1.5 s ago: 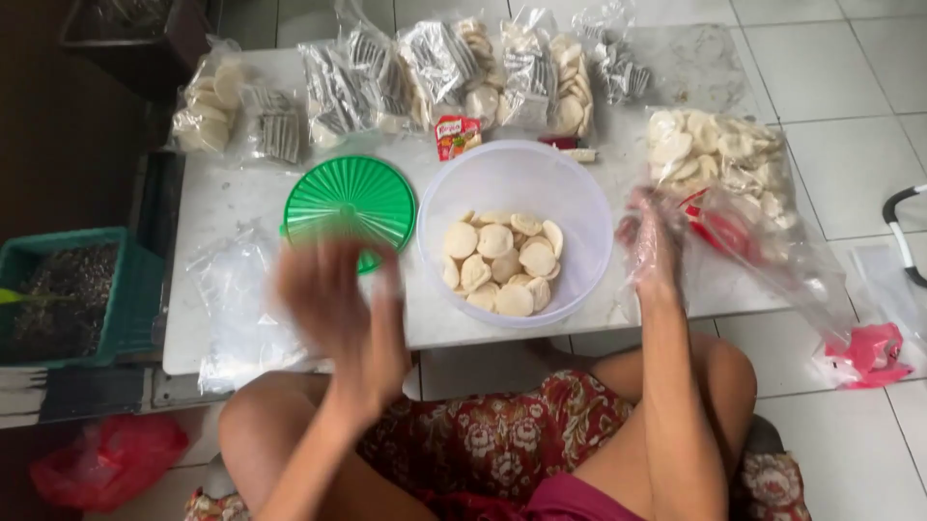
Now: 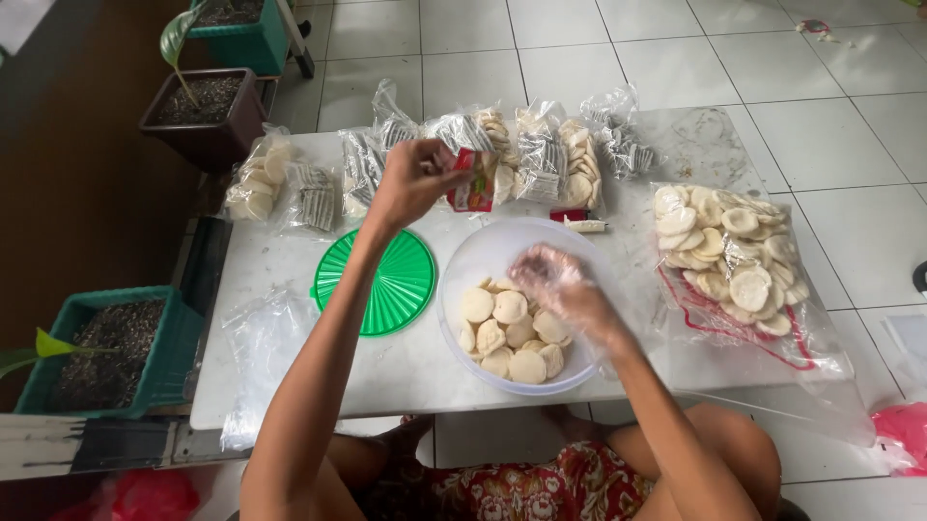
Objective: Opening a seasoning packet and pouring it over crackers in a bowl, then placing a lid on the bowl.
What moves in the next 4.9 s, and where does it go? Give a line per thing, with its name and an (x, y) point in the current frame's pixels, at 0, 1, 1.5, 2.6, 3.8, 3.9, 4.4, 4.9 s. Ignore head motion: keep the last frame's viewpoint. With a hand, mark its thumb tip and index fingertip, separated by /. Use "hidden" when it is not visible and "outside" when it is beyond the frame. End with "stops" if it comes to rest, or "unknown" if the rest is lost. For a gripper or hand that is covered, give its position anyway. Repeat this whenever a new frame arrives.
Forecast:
red seasoning packet: (471, 181) (534, 270) (540, 281) (528, 281) (515, 282) (510, 279) (536, 290) (520, 279)
left hand: (476, 183)/(463, 179) (524, 281)/(507, 282) (524, 305)/(518, 294) (510, 296)/(501, 295) (493, 294)/(485, 293) (490, 298)/(485, 297) (512, 306)/(507, 306) (494, 298)/(492, 294)
right hand: (508, 278)/(508, 270) (521, 302)/(537, 273) (539, 336)/(561, 270) (538, 333)/(527, 289) (507, 305)/(529, 283) (506, 304)/(527, 288) (535, 311)/(557, 299) (504, 303)/(527, 290)

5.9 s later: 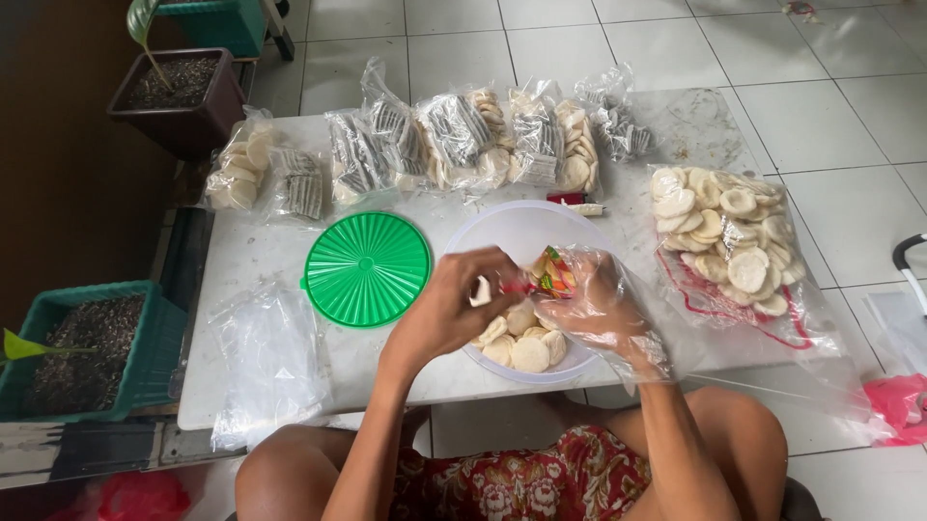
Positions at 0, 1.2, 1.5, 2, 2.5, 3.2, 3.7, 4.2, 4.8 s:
left hand: (520, 295)/(516, 291) (524, 287)/(525, 283) (538, 281)/(536, 276) (531, 279)/(527, 275) (530, 282)/(525, 277) (528, 289)/(525, 283) (522, 269)/(516, 264) (524, 288)/(521, 281) (525, 286)/(519, 280)
right hand: (528, 299)/(563, 276) (537, 313)/(567, 274) (546, 303)/(579, 269) (541, 305)/(556, 281) (537, 291)/(565, 280) (544, 312)/(576, 269) (545, 295)/(573, 258) (536, 313)/(570, 262) (532, 295)/(559, 266)

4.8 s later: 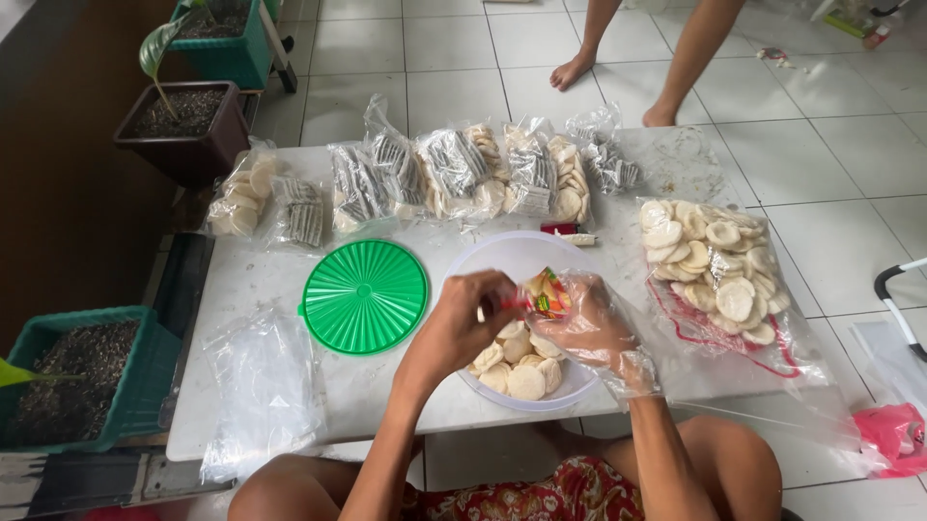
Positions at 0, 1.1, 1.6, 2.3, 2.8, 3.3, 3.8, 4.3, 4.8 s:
red seasoning packet: (542, 294) (549, 303) (551, 302) (526, 285) (556, 280) (540, 268) (538, 284) (549, 289) (548, 285)
left hand: (523, 314)/(517, 309) (524, 317)/(522, 311) (528, 313)/(525, 305) (502, 302)/(502, 295) (532, 295)/(530, 288) (521, 292)/(517, 285) (515, 298)/(511, 290) (523, 299)/(518, 289) (523, 307)/(515, 297)
right hand: (529, 323)/(554, 294) (540, 341)/(575, 299) (553, 349)/(560, 326) (523, 316)/(546, 298) (551, 328)/(574, 279) (534, 317)/(561, 263) (530, 326)/(561, 271) (563, 349)/(571, 294) (528, 332)/(541, 291)

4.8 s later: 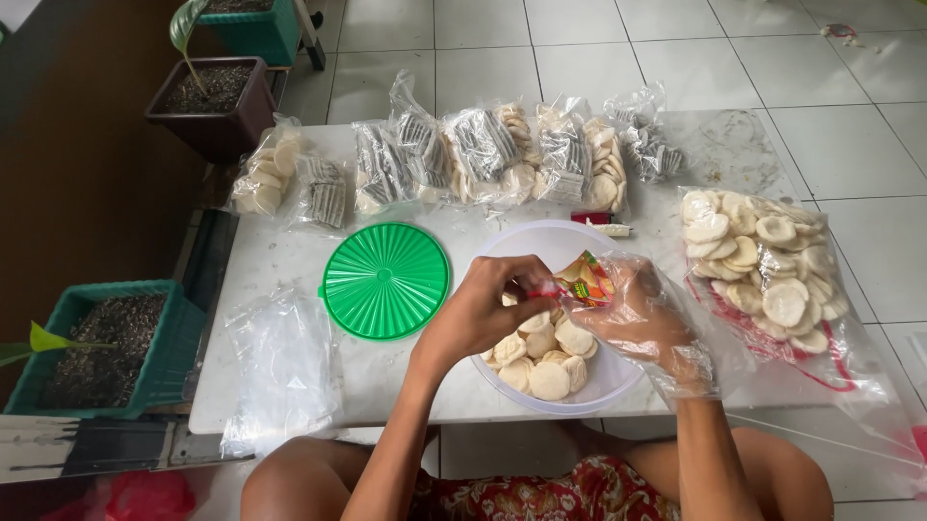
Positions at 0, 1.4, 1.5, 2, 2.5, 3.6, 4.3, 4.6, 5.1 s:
red seasoning packet: (582, 281) (576, 286) (575, 285) (580, 284) (579, 291) (584, 291) (586, 294) (586, 293) (596, 294)
left hand: (555, 305)/(546, 294) (550, 312)/(546, 302) (551, 308)/(546, 297) (553, 310)/(548, 300) (555, 307)/(551, 298) (558, 306)/(554, 295) (556, 306)/(555, 297) (555, 299)/(554, 289) (565, 319)/(563, 309)
right hand: (557, 330)/(573, 286) (561, 331)/(596, 277) (568, 331)/(602, 278) (566, 324)/(594, 277) (578, 330)/(589, 295) (605, 324)/(590, 316) (609, 318)/(601, 315) stops

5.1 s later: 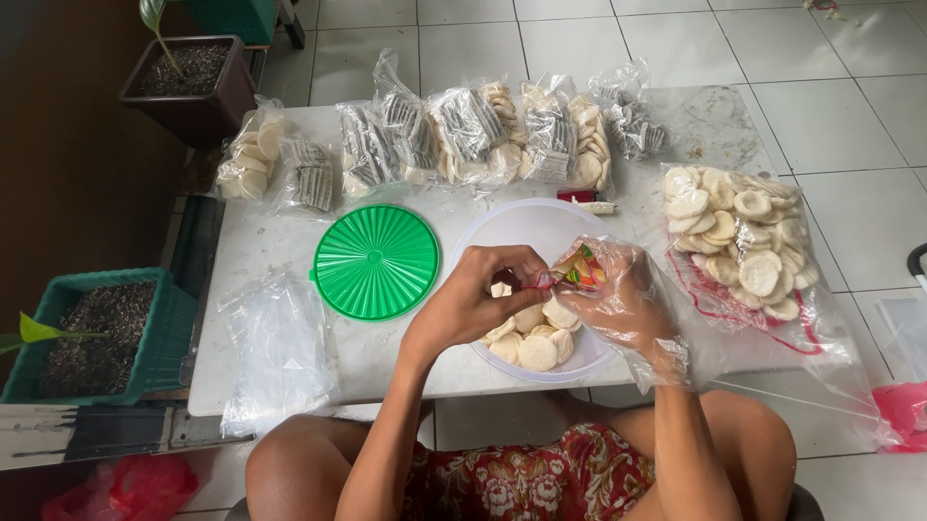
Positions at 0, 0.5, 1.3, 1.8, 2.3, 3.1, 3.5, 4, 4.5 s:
red seasoning packet: (578, 269) (569, 270) (574, 270) (566, 268) (575, 272) (570, 267) (570, 254) (558, 259) (562, 264)
left hand: (546, 292)/(544, 282) (540, 285)/(538, 276) (546, 297)/(542, 288) (540, 280)/(538, 270) (547, 294)/(543, 284) (542, 284)/(540, 273) (544, 271)/(543, 263) (527, 276)/(528, 267) (537, 279)/(535, 269)
right hand: (591, 298)/(581, 295) (586, 300)/(574, 296) (584, 301)/(572, 296) (584, 310)/(571, 304) (585, 311)/(570, 305) (581, 310)/(565, 301) (572, 300)/(554, 291) (546, 289)/(551, 262) (545, 294)/(561, 257)

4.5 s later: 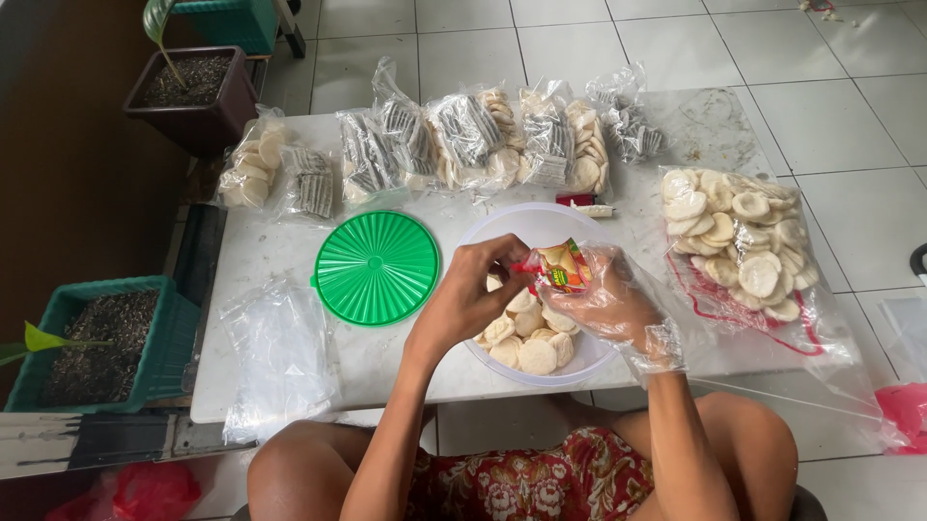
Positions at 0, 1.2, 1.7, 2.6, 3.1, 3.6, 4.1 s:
right hand: (543, 297)/(558, 259) (567, 317)/(590, 262) (566, 315)/(592, 261) (564, 313)/(595, 262) (559, 310)/(591, 259) (557, 308)/(592, 259) (562, 308)/(600, 261)

